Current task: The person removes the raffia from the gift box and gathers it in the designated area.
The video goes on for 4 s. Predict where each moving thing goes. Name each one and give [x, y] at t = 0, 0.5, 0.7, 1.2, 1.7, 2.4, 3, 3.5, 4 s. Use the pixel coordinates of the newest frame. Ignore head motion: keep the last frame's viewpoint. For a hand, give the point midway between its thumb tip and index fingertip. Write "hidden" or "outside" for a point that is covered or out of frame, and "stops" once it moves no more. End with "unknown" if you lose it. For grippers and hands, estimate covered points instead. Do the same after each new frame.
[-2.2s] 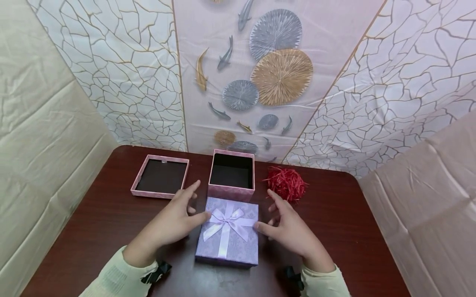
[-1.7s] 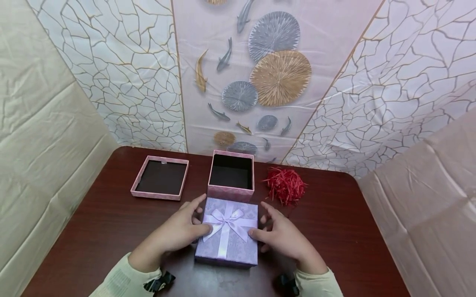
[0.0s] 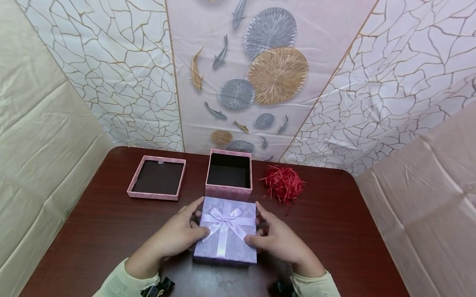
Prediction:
purple gift box lid with bow: [226, 230] [227, 230] [227, 229] [227, 229] [227, 227] [228, 220] [230, 212] [234, 209] [238, 205]
left hand: [212, 212] [213, 212] [213, 212] [213, 211] [213, 210] [212, 204] [212, 201] [211, 201] [209, 203]
right hand: [255, 218] [255, 217] [255, 216] [256, 216] [257, 214] [260, 207] [263, 215] [269, 214] [271, 210]

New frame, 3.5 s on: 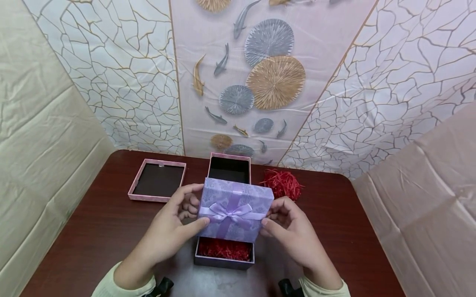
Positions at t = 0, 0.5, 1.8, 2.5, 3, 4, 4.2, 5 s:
purple gift box lid with bow: [234, 210] [238, 205] [227, 213] [231, 213] [230, 215] [212, 213] [207, 210] [182, 211]
left hand: [211, 203] [210, 204] [199, 203] [208, 201] [206, 205] [191, 200] [186, 197] [161, 195]
right hand: [268, 215] [269, 211] [264, 209] [264, 206] [262, 207] [248, 205] [245, 202] [221, 201]

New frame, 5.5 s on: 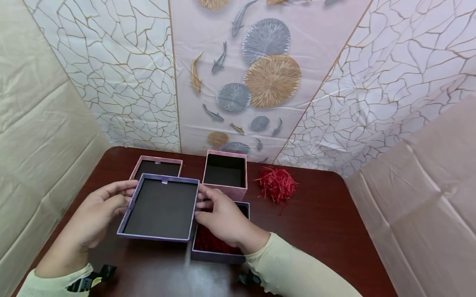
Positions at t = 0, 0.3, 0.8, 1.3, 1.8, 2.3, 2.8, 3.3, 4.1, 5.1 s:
purple gift box lid with bow: [161, 208] [150, 210] [138, 216] [134, 225] [133, 226] [135, 226] [135, 227] [130, 228] stops
left hand: [142, 190] [134, 187] [125, 196] [119, 200] [118, 200] [120, 203] [121, 204] [116, 198] [162, 187] [209, 202]
right hand: [201, 198] [188, 199] [175, 205] [169, 214] [165, 216] [165, 218] unknown

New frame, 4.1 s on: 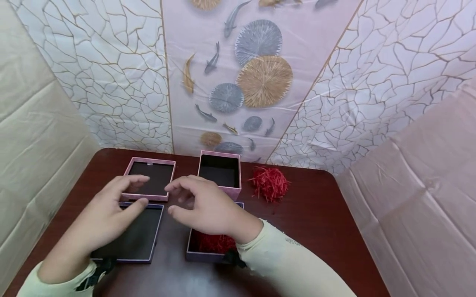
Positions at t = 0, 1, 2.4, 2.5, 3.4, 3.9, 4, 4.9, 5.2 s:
left hand: [155, 188] [204, 203] [209, 220] unknown
right hand: [174, 200] [205, 209] [204, 225] [204, 227] [202, 231] [204, 239] [206, 243] [211, 249] [210, 245]

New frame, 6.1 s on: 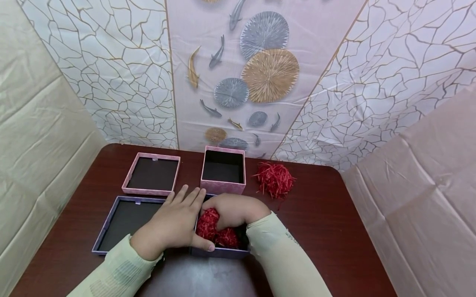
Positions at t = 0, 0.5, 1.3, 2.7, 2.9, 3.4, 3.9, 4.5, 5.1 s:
bunch of red raffia: [216, 229] [218, 222] [222, 207] [281, 205] [284, 210] [287, 226] [290, 226] [287, 232] [286, 235]
right hand: [216, 224] [217, 214] [225, 199] [285, 197] [288, 202] [292, 218] [294, 219] [293, 226] [288, 229]

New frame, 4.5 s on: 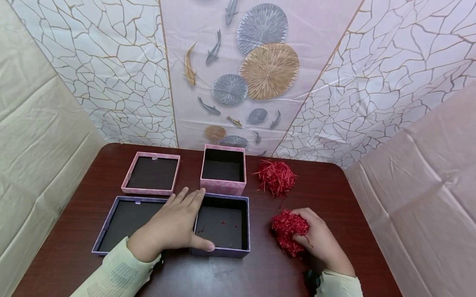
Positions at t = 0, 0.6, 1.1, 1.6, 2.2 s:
right hand: [295, 225] [290, 228] [288, 223] [289, 218] [286, 219]

